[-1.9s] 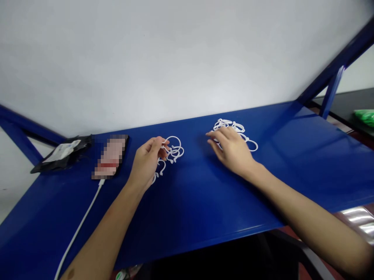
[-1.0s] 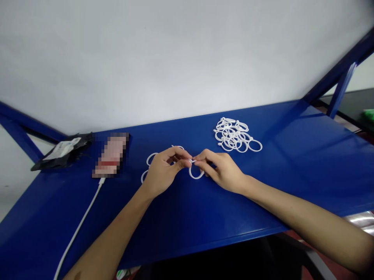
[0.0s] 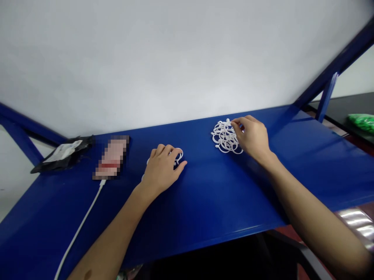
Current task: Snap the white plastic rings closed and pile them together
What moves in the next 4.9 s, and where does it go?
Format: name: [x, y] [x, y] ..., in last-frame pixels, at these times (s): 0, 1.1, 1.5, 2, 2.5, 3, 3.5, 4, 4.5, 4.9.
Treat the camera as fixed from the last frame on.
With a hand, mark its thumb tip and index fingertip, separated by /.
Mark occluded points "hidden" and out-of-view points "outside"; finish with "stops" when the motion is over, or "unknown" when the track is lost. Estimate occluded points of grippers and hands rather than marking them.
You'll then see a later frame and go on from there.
white plastic snap ring: [177, 154] [191, 157] [188, 160] [194, 162] [198, 160] [195, 169] [194, 175] [221, 131] hidden hidden
white plastic snap ring: hidden [183, 157] [183, 162] [172, 160] hidden hidden hidden [171, 160] stops
left hand: [184, 160]/[181, 154] [183, 155]/[185, 151] [182, 154]/[184, 153] [171, 151]/[173, 150] [191, 157]/[190, 161] [191, 158]/[188, 161] [189, 160]/[188, 167] [175, 156]/[176, 149] [176, 161]/[176, 152] [176, 161]/[176, 152]
right hand: [233, 124]/[230, 125] [194, 162]/[189, 151] [193, 168]/[187, 156] [197, 157]/[193, 156] [196, 162]/[197, 162] [194, 161]/[191, 159] [195, 169]/[194, 173] [217, 131]/[216, 132] [222, 128]/[220, 128] [221, 128]/[220, 129]

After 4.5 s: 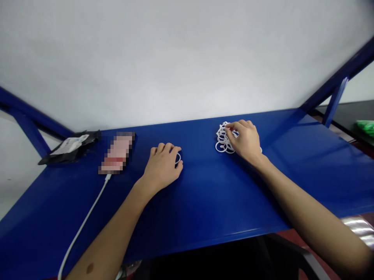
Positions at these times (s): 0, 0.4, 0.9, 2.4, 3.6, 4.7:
white plastic snap ring: [175, 158] [175, 158] [175, 158] [175, 158] [193, 160] [199, 167]
left hand: [181, 159]/[181, 150] [181, 159]/[181, 150] [181, 159]/[181, 151] [177, 163]/[178, 151] [192, 154]/[192, 152] [195, 159]/[194, 156]
right hand: [227, 128]/[225, 129] [227, 129]/[225, 129] [227, 129]/[224, 130] [194, 173]/[193, 173] [196, 170]/[193, 162] [202, 159]/[199, 160]

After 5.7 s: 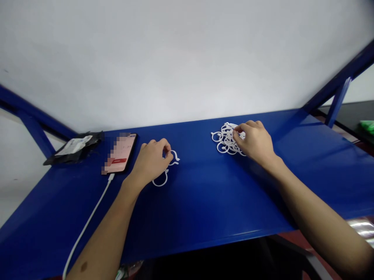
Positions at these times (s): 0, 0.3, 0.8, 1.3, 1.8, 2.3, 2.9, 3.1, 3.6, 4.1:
white plastic snap ring: [170, 158] [182, 156] [195, 156] [201, 169] [204, 171] [205, 172] [223, 142] [244, 128] hidden hidden
white plastic snap ring: [161, 158] [161, 158] [161, 158] [161, 158] [161, 158] [161, 158] [160, 162] [160, 162] [172, 157] [200, 159]
left hand: [170, 152]/[170, 153] [179, 151]/[176, 152] [189, 157]/[185, 161] [200, 157]/[191, 168] [202, 161]/[197, 167] [199, 163]/[197, 172] [179, 155]/[183, 154] [163, 160]/[170, 156] [170, 151]/[169, 153] [192, 160]/[190, 165]
right hand: [236, 132]/[236, 133] [222, 139]/[220, 140] [201, 159]/[203, 162] [201, 162]/[200, 163] [204, 163]/[201, 166] [204, 163]/[201, 167] [221, 138]/[218, 138] [242, 124]/[239, 125] [240, 125]/[238, 125] [201, 160]/[203, 164]

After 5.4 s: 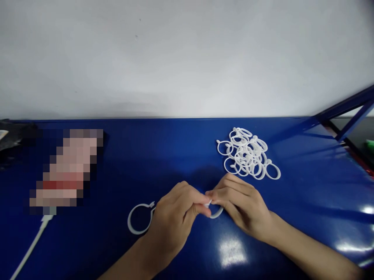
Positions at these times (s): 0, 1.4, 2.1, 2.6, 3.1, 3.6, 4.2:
white plastic snap ring: [214, 208] [257, 144] hidden hidden hidden hidden hidden
white plastic snap ring: [140, 219] [163, 202] [205, 207] [210, 230] [219, 195] [257, 148] hidden
left hand: [204, 197]/[207, 208] [175, 188]/[174, 188] [202, 201]/[192, 199] [206, 212]/[201, 226] [196, 189]/[193, 177] [192, 186]/[189, 171] [190, 186]/[190, 171]
right hand: [217, 201]/[209, 203] [258, 137]/[252, 136] [211, 209]/[208, 198] [214, 221]/[205, 221] [222, 184]/[215, 180] [249, 144]/[246, 135] [203, 207]/[195, 190]

